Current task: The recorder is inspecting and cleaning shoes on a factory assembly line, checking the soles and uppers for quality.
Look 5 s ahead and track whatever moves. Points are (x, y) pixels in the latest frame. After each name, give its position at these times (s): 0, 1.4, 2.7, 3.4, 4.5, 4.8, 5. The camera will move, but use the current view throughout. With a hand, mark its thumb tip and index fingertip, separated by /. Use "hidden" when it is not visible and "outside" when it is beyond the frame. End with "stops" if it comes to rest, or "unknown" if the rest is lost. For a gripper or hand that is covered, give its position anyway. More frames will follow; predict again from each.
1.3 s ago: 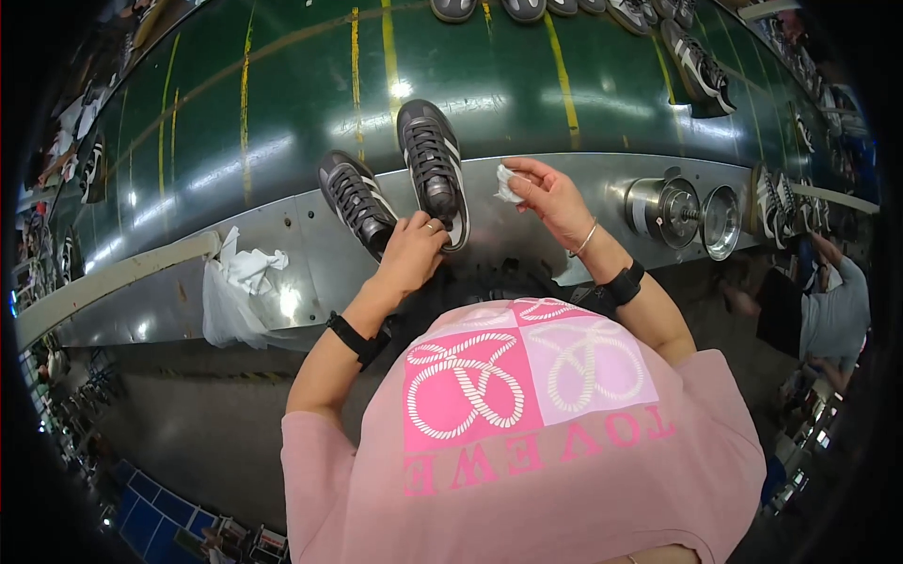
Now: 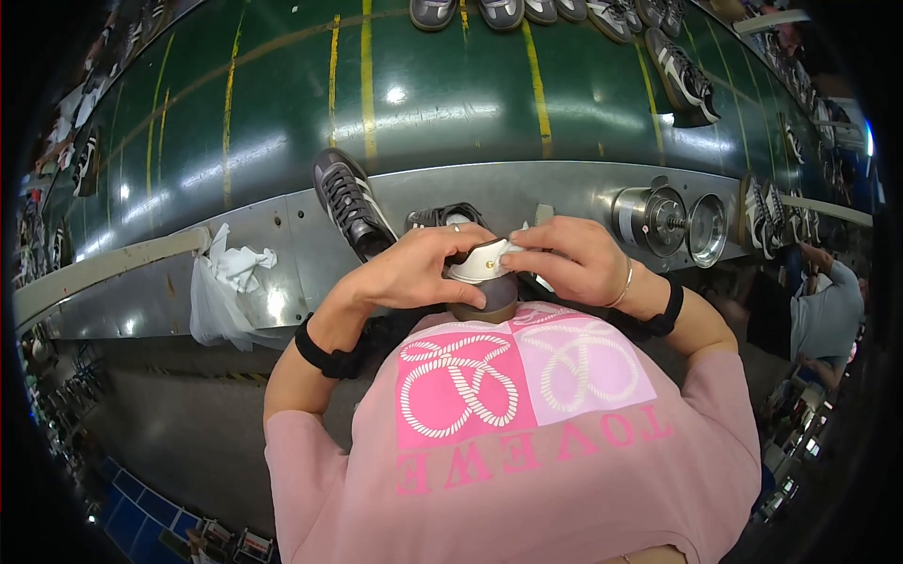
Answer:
grey sneaker with white stripes: (466, 257) (470, 179) stops
grey sneaker with white stripes: (353, 204) (369, 213) (254, 142) (313, 138) (345, 147) (339, 141) (354, 140)
small white cloth: (519, 237) (461, 156) hidden hidden hidden hidden hidden
left hand: (481, 308)/(500, 251) (376, 144)/(363, 151) (245, 102)/(222, 88) (301, 109)/(273, 83) (318, 102)/(287, 79) (317, 101)/(287, 80) (344, 102)/(317, 78)
right hand: (531, 274)/(517, 256) (464, 159)/(461, 147) (330, 202)/(315, 197) (350, 215)/(343, 206) (402, 217)/(400, 213) (399, 216)/(393, 211) (388, 215)/(382, 210)

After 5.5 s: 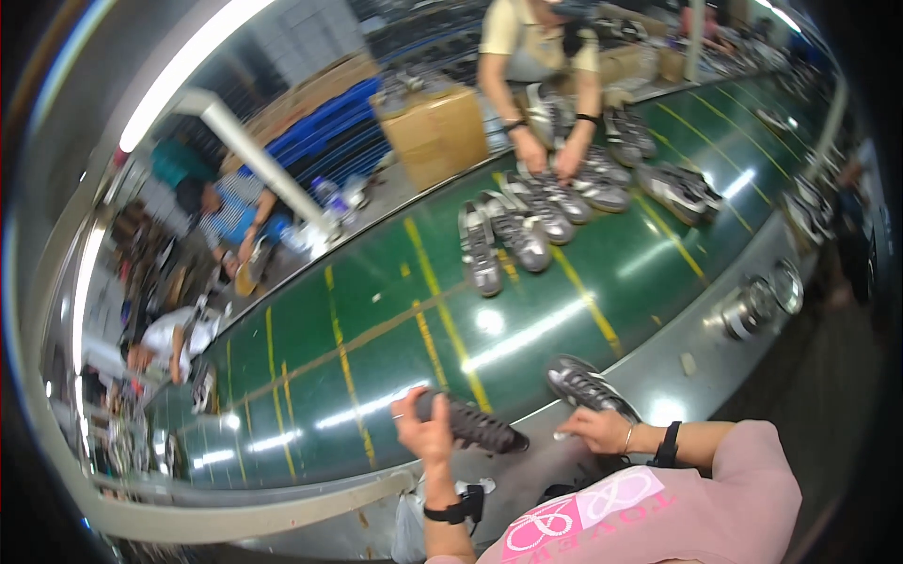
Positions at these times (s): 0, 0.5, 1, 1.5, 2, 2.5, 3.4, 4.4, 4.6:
grey sneaker with white stripes: (590, 391) (590, 391) (588, 394) (608, 352) (604, 356) (603, 361) (628, 353) (609, 403) (608, 407)
grey sneaker with white stripes: (471, 423) (536, 435) (536, 435) (536, 435) (536, 435) (536, 435) (536, 435) (556, 424) (554, 431)
small white cloth: (562, 434) (775, 286) (769, 282) (777, 270) hidden hidden hidden (674, 347) (665, 353)
left hand: (439, 398)/(424, 389) (505, 397)/(499, 382) (553, 350)/(542, 357) (577, 306)/(548, 302) (607, 318)/(582, 312) (598, 330)/(578, 327) (642, 319)/(627, 311) (596, 445)/(559, 434) (612, 446)/(574, 431)
right hand: (579, 435)/(560, 431) (779, 297)/(782, 278) (771, 292)/(767, 284) (784, 276)/(780, 264) (627, 401)/(625, 399) (624, 401)/(612, 394) (638, 400)/(627, 397) (681, 348)/(672, 343) (671, 353)/(663, 350)

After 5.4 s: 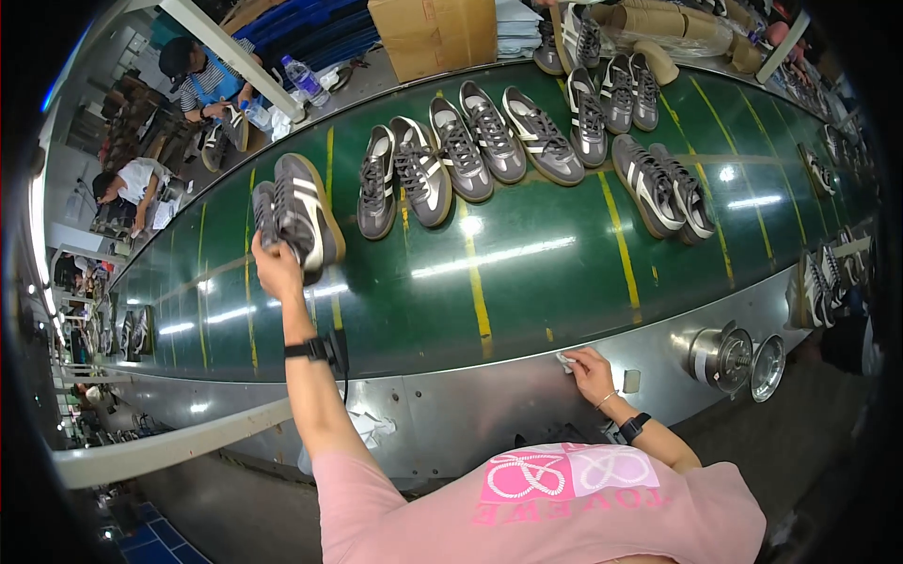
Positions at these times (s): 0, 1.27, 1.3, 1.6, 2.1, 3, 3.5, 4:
grey sneaker with white stripes: (308, 214) (326, 215) stops
grey sneaker with white stripes: (269, 219) (296, 231) stops
small white cloth: (566, 361) (629, 351) (634, 351) (659, 354) (668, 356) stops
grey sneaker with white stripes: (377, 182) (485, 265) (493, 281) (505, 387) (511, 399) (547, 368) (556, 370) (566, 365)
grey sneaker with loose laces: (420, 171) (445, 223) (454, 236) (538, 354) (547, 367) (589, 355) (602, 351) (602, 351)
left hand: (287, 241)/(262, 229) (438, 291)/(450, 272) (442, 304)/(457, 287) (495, 401)/(511, 398) (510, 415)/(498, 385) (542, 402)/(522, 364) (540, 400)/(532, 386) (513, 379)/(517, 360)
right hand: (572, 364)/(565, 354) (634, 356)/(632, 345) (639, 355)/(637, 345) (664, 361)/(664, 349) (572, 394)/(572, 358) (613, 359)/(611, 338) (698, 210)/(674, 200) (644, 250)/(634, 247)

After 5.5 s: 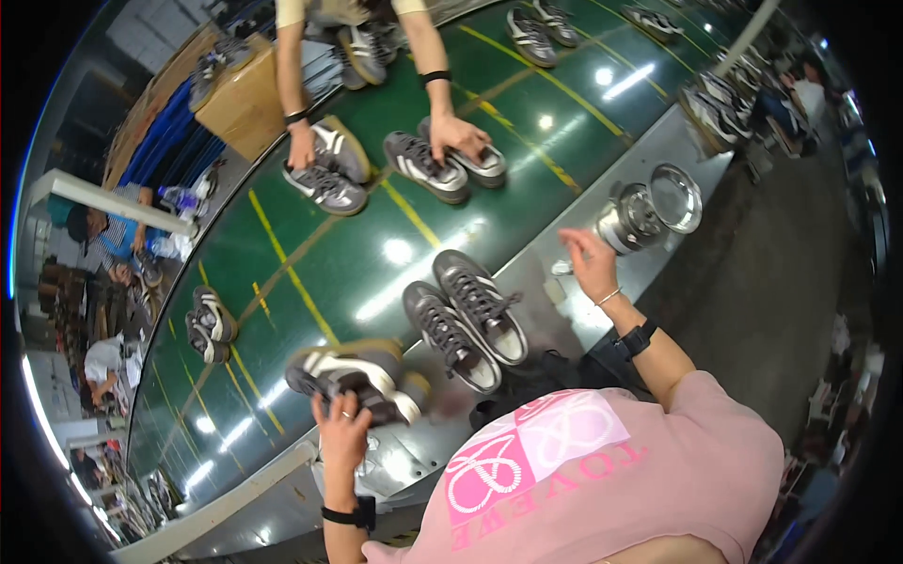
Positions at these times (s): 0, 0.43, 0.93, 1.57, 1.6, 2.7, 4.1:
small white cloth: (562, 268) (562, 268) (560, 269) (477, 309) (473, 313) hidden hidden
grey sneaker with white stripes: (346, 393) (414, 441) stops
grey sneaker with white stripes: (367, 369) (430, 407) (415, 405) (349, 365) (354, 363) (359, 389) (354, 404)
left hand: (361, 419)/(361, 413) (386, 406)/(386, 402) (367, 364)/(350, 368) (293, 308)/(276, 310) (292, 303)/(274, 306) (324, 368)/(299, 381) (310, 369)/(290, 383)
right hand: (573, 246)/(563, 236) (684, 204)/(683, 191) (566, 270)/(561, 262) (493, 307)/(481, 297) (487, 311)/(475, 301) (428, 372)/(423, 367) (448, 374)/(441, 377)

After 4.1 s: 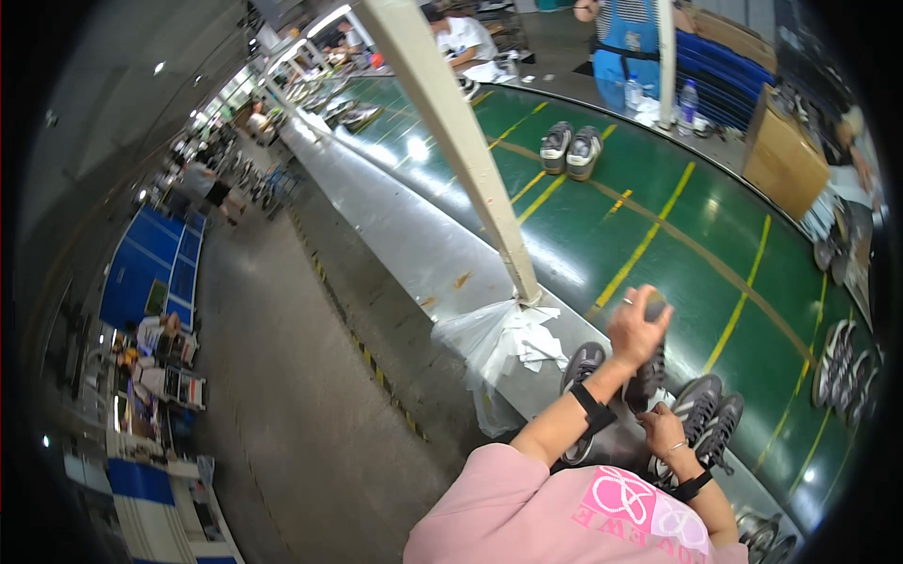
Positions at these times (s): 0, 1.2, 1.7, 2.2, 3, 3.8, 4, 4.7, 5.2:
small white cloth: hidden (781, 536) (775, 543) (771, 547) hidden hidden hidden hidden (652, 400)
grey sneaker with white stripes: (580, 391) (571, 395) (604, 360) (667, 339) (653, 336) (648, 340) (665, 339) (664, 339) (656, 336)
grey sneaker with white stripes: (648, 360) (649, 418) stops
left hand: (666, 306)/(650, 287) (573, 338)/(559, 320) (587, 281)/(580, 264) (655, 268)/(638, 241) (671, 294)/(661, 266) unknown
right hand: (648, 427)/(643, 420) (778, 543)/(784, 536) (771, 549)/(776, 543) (770, 553)/(776, 546) (620, 407)/(619, 404) (628, 416)/(627, 406) (621, 409)/(618, 400) (622, 413)/(619, 404) (647, 430)/(642, 414)

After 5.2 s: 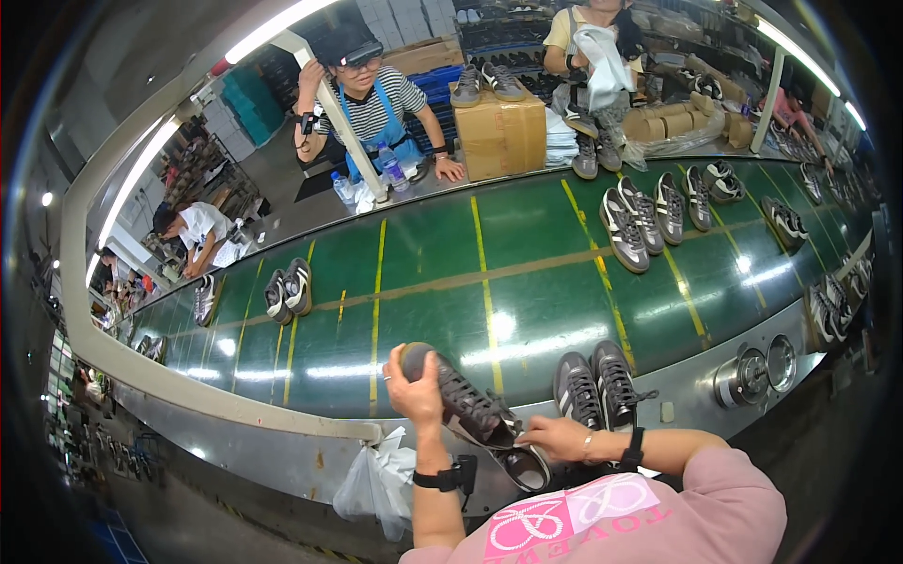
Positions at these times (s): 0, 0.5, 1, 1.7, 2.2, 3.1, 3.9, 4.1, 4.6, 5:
small white cloth: (519, 427) (690, 373) (789, 340) hidden hidden hidden hidden hidden hidden hidden
grey sneaker with white stripes: (460, 399) (467, 457) (478, 461) (484, 463) (483, 458) (482, 446) (458, 439) (458, 440) (454, 445) (459, 448)
grey sneaker with white stripes: (519, 458) (519, 458) (519, 458) (519, 458) (525, 442) (523, 448) (496, 442) (495, 433) (494, 440) (500, 440)
left hand: (429, 355)/(401, 348) (439, 413)/(431, 403) (501, 466)/(487, 448) (488, 468)/(477, 466) (521, 501)/(493, 487) (521, 485)/(508, 476) (505, 476)/(485, 461) (499, 480)/(480, 461) (493, 491)/(478, 475) (472, 480)/(443, 467)
right hand: (544, 445)/(526, 440) (698, 377)/(696, 366) (789, 350)/(791, 337) (647, 398)/(637, 391) (524, 443)/(534, 420) (534, 436)/(526, 423) (534, 456)/(533, 456) (531, 465)/(528, 461) (522, 483)/(522, 479) (522, 467)/(527, 436)

